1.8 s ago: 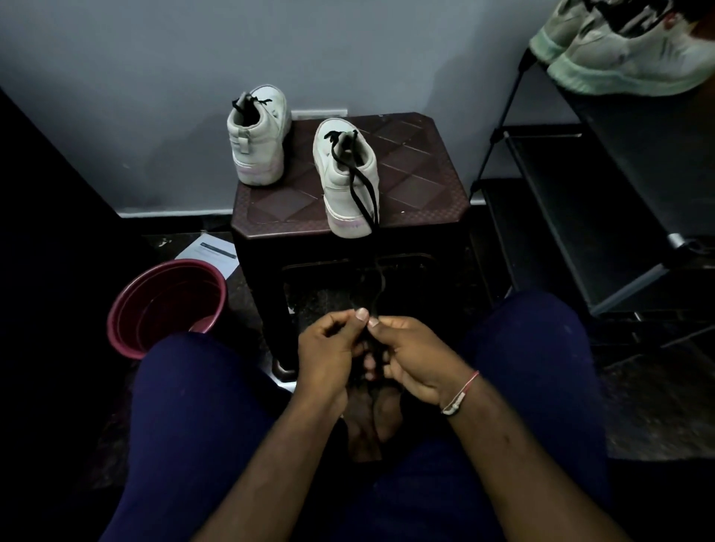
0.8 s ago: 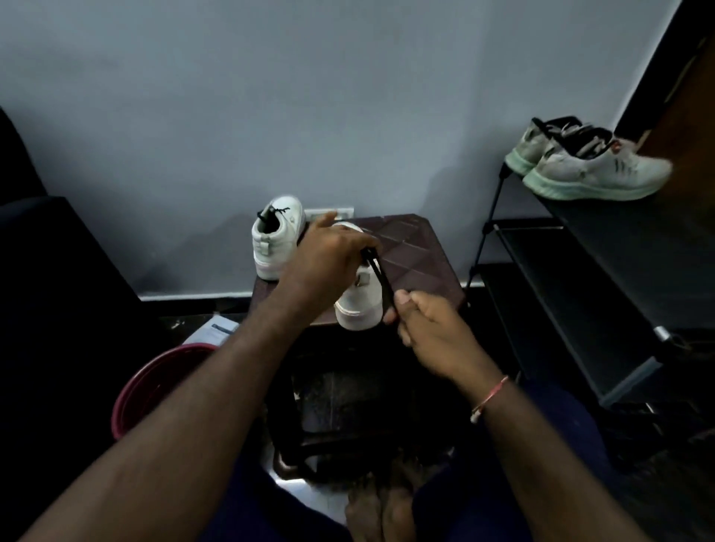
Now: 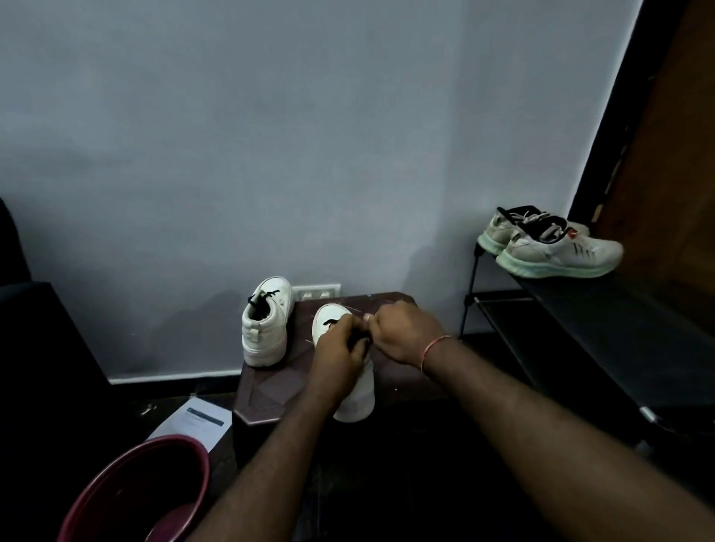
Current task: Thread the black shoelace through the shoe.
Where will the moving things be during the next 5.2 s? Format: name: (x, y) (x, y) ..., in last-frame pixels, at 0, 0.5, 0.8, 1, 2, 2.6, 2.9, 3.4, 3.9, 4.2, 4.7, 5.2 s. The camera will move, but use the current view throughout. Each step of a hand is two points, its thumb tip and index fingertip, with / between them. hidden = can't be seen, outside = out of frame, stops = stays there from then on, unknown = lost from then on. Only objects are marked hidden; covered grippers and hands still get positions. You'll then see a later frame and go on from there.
black shoelace: (357, 332) (358, 338) (358, 339) (358, 339) (342, 335) (343, 341) (347, 340) (341, 336) (343, 335) (342, 332) (340, 329) (337, 328)
left hand: (362, 341)/(367, 329) (369, 341)/(368, 340) (370, 345)/(368, 345) (365, 342)/(363, 344) (341, 330)/(345, 320) (337, 344)/(349, 333) (346, 348)/(345, 344) (342, 349)/(336, 341) (335, 328)/(339, 343) (342, 329)/(336, 337) stops
right hand: (364, 311)/(378, 323) (343, 300)/(371, 333) unknown

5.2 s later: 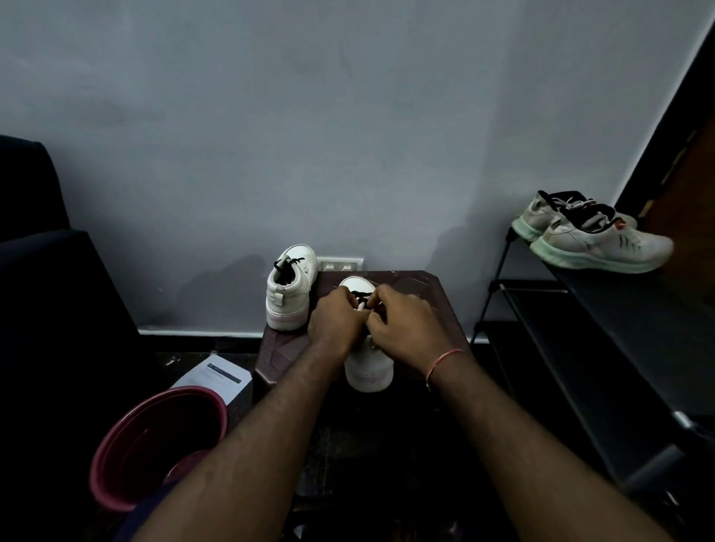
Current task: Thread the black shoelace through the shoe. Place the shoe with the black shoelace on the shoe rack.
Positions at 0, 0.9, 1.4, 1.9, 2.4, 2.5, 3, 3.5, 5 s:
white sneaker with black laces: (365, 334) (355, 323) (359, 314) (360, 315) (359, 317) (359, 317) (361, 319) (402, 319) outside
white sneaker with black laces: (290, 288) (292, 282) (308, 307) (312, 313) (313, 316) (312, 317) (311, 315) (350, 301) outside
black shoelace: (362, 300) (359, 298) (360, 290) (359, 291) (359, 291) (359, 292) (362, 290) hidden outside
left hand: (370, 305)/(357, 307) (299, 305)/(293, 280) (312, 330)/(307, 313) (335, 355)/(315, 313) (331, 371)/(311, 312) (330, 370)/(311, 313) (331, 375)/(309, 311) (364, 341)/(356, 286) (690, 307)/(684, 313)
right hand: (374, 312)/(370, 306) (341, 346)/(350, 319) (338, 347)/(349, 319) (347, 344)/(353, 326) (345, 340)/(329, 286) (342, 338)/(318, 288) (313, 351)/(312, 329) (341, 295)/(370, 302) (692, 326)/(688, 320)

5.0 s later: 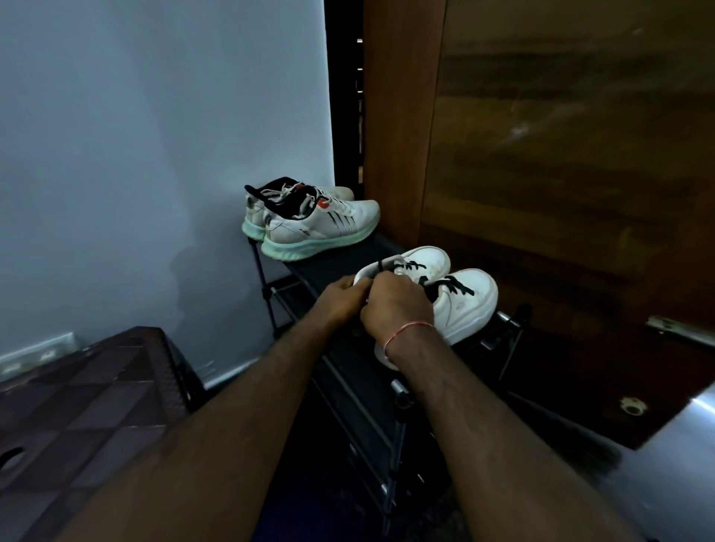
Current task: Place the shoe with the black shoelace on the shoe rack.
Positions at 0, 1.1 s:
left hand: (371, 275)/(374, 281) (354, 275)/(370, 282)
right hand: (376, 294)/(375, 287) (362, 305)/(375, 254)

